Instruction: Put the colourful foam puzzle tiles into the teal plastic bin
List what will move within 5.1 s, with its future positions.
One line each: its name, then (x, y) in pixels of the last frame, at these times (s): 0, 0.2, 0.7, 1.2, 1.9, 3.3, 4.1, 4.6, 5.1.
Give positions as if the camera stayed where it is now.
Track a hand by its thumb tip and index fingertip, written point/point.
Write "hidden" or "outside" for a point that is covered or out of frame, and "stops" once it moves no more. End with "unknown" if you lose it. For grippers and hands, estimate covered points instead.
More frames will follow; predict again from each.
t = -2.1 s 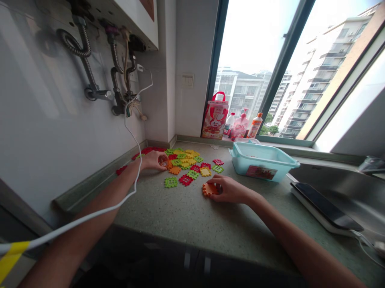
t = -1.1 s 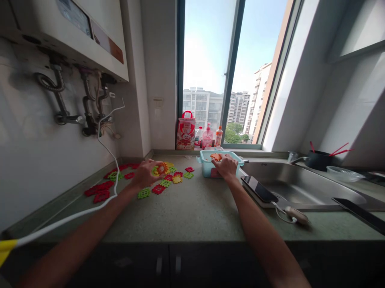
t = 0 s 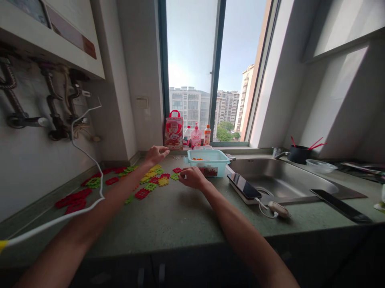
orange foam tile: (129, 188) (129, 188) (129, 188) (129, 188) (171, 158) hidden hidden hidden hidden
small bunch of orange foam tiles: hidden (123, 184) (121, 182) (121, 180) (123, 181) (118, 174) (149, 180) (151, 184) (148, 184)
left hand: (169, 151)/(168, 151) (140, 163)/(142, 162) (124, 188)/(127, 180) (126, 190)/(127, 181) (125, 190)/(126, 185) (127, 176)/(124, 176) (158, 180)/(157, 180) (156, 177)/(159, 180) (153, 175)/(160, 173)
right hand: (180, 177)/(182, 180) (176, 182)/(172, 180) (172, 187)/(169, 181) (140, 194)/(140, 192) (173, 164)/(171, 158) (169, 178)/(165, 173) (154, 190)/(153, 178) (157, 184)/(150, 179) (154, 190)/(149, 185)

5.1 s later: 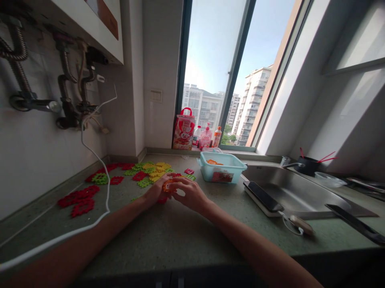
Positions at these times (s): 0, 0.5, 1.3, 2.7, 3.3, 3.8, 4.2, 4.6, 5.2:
small bunch of orange foam tiles: (167, 187) (175, 185) (173, 187) hidden hidden hidden hidden hidden hidden
yellow foam tile: (182, 181) (182, 181) (182, 181) (182, 181) (182, 186) (172, 199) (185, 183) (189, 180) (178, 190)
small bunch of yellow foam tiles: hidden hidden hidden hidden hidden hidden hidden (162, 178) (170, 188)
green foam tile: hidden hidden hidden (165, 187) (156, 183) hidden hidden hidden hidden
left hand: (171, 177)/(176, 175) (176, 190)/(177, 173) (167, 188)/(175, 185) (169, 197)/(171, 185) (152, 189)/(163, 182) (152, 183)/(145, 182) (154, 182)/(155, 172) (162, 188)/(161, 180) (168, 194)/(173, 186)
right hand: (173, 194)/(168, 188) (180, 193)/(175, 186) (177, 196)/(176, 188) (220, 161)/(221, 160) (183, 190)/(182, 186) (178, 205)/(174, 202) (187, 187)/(183, 180) (189, 184)/(187, 179) (181, 192)/(178, 187)

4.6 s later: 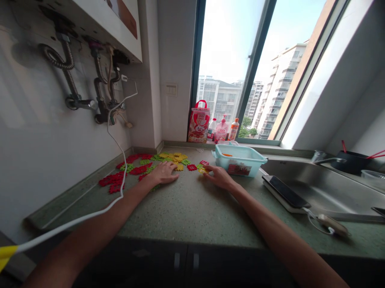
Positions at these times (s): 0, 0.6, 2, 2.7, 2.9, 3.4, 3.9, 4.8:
yellow foam tile: (203, 170) (193, 178) (193, 183) (196, 173) (193, 176) (191, 181) (192, 183) hidden
small bunch of yellow foam tiles: (179, 167) (186, 176) (186, 181) (191, 183) (190, 182) (189, 183) (190, 185) hidden
pile of yellow foam tiles: (177, 158) (177, 158) (177, 158) (177, 158) (177, 158) (177, 158) (181, 164) (189, 177)
left hand: (178, 176)/(177, 169) (184, 181)/(188, 174) (183, 184)/(184, 178) (189, 188)/(191, 174) (189, 189)/(191, 171) (172, 158)/(174, 157) unknown
right hand: (204, 174)/(202, 169) (196, 180)/(194, 175) (197, 187)/(195, 183) (196, 178)/(196, 172) (193, 181)/(193, 176) (191, 188)/(192, 182) (194, 189)/(193, 183) (235, 150)/(239, 146)

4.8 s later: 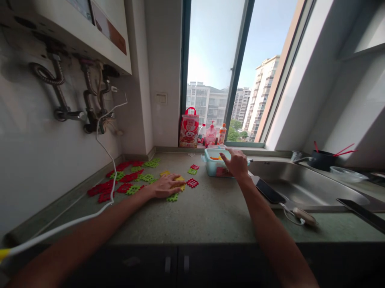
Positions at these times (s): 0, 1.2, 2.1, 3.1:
pile of yellow foam tiles: (178, 182) (167, 183) stops
yellow foam tile: hidden (179, 189) (182, 189) (235, 152)
left hand: (181, 190)/(186, 183) (163, 191)/(163, 185) (163, 184)/(164, 178) (159, 190)/(161, 183)
right hand: (221, 154)/(225, 150) (180, 194)/(181, 188) (181, 197)/(182, 187) (232, 154)/(236, 150)

